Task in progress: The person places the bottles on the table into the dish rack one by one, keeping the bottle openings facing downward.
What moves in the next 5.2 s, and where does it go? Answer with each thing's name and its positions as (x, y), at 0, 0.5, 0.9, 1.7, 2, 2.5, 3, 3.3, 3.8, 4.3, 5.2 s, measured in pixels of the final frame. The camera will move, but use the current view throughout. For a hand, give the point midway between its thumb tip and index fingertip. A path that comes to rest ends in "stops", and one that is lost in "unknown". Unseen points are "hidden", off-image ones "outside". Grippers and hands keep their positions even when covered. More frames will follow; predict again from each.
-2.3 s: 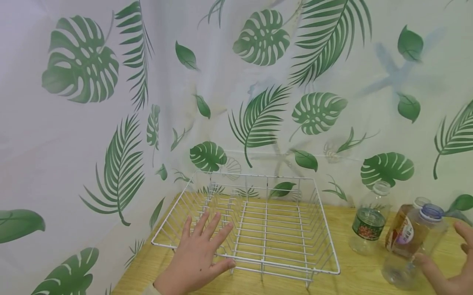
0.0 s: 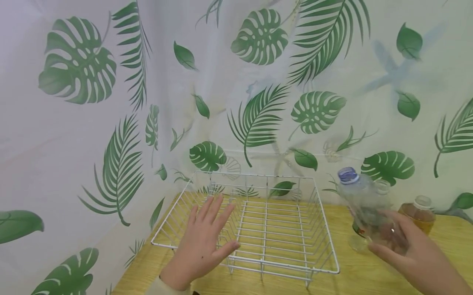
clear plastic bottle with purple neck: (372, 212) (297, 225) (285, 241) (284, 247) (286, 249) (295, 239) (285, 224) (304, 237) (317, 248) (318, 254) (322, 249)
left hand: (245, 216) (273, 226) (280, 237) (279, 242) (279, 244) (278, 237) (280, 231) (292, 243) (299, 254) (302, 261) (213, 194)
right hand: (370, 220) (316, 224) (291, 235) (291, 242) (291, 242) (310, 219) (324, 204) (318, 210) (317, 217) (311, 227) (318, 220)

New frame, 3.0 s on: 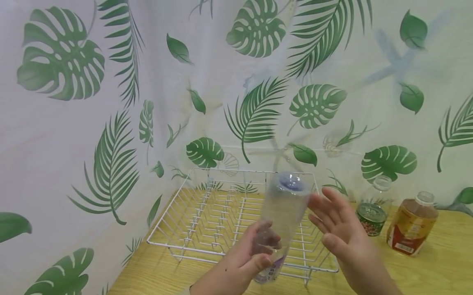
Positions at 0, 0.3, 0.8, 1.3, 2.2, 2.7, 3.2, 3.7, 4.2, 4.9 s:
clear plastic bottle with purple neck: (280, 225) (299, 239) (311, 251) (312, 258) (316, 255) (317, 256) (320, 254) (319, 252) (290, 201) (242, 151)
left hand: (277, 230) (289, 243) (297, 254) (299, 260) (210, 192) (180, 194) (181, 203) stops
right hand: (323, 203) (316, 209) (315, 216) (309, 227) (316, 219) (317, 218) (324, 215) (326, 212) (292, 169) (240, 125)

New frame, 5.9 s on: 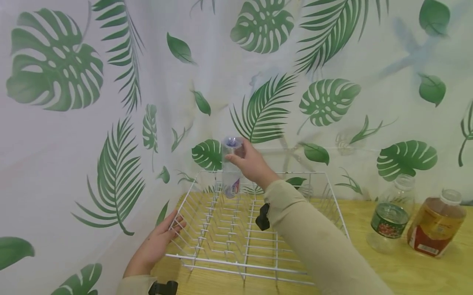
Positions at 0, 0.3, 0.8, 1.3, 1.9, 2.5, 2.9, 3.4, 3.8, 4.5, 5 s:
clear plastic bottle with purple neck: (232, 167) (228, 176) stops
right hand: (237, 148) (232, 155) (235, 158) (244, 159) (267, 160) (317, 178) (374, 192) (422, 197) (404, 205) (380, 216) (380, 220)

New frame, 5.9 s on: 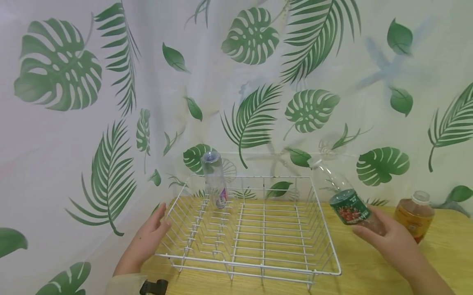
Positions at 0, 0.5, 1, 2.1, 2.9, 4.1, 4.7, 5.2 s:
clear water bottle with green label: (345, 202) (314, 226) (299, 250) (290, 265) (310, 252) (334, 271) (345, 260) (349, 253)
left hand: (182, 204) (214, 207) (276, 238) (289, 256) (301, 248) (312, 262) (250, 215) (185, 202)
right hand: (356, 208) (327, 224) (312, 245) (306, 256) (343, 222) (330, 243) (339, 229) (346, 224)

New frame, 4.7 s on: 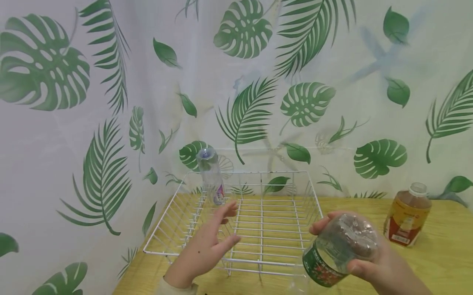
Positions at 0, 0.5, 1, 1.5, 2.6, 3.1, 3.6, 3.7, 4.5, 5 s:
clear water bottle with green label: (331, 257) (340, 253) (341, 255) (350, 235) (246, 174) (226, 176) (215, 191) stops
left hand: (246, 211) (182, 200) (176, 210) stops
right hand: (333, 224) (341, 219) (344, 218) (358, 204) (259, 150) (238, 154) (227, 166) (226, 167) (233, 165) (250, 160)

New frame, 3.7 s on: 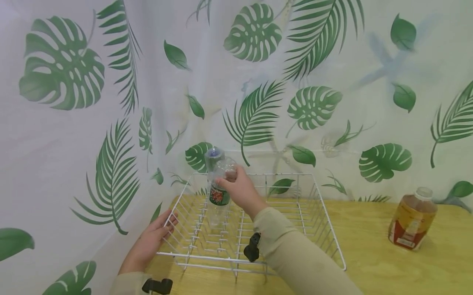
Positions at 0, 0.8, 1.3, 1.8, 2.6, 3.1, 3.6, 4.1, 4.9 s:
bottle with gold and red label: (412, 219) (412, 219) (412, 219) (412, 219) (412, 219) (412, 219) (410, 218) (413, 220) (392, 198)
right hand: (233, 169) (240, 167) (258, 162) (317, 165) (412, 188) unknown

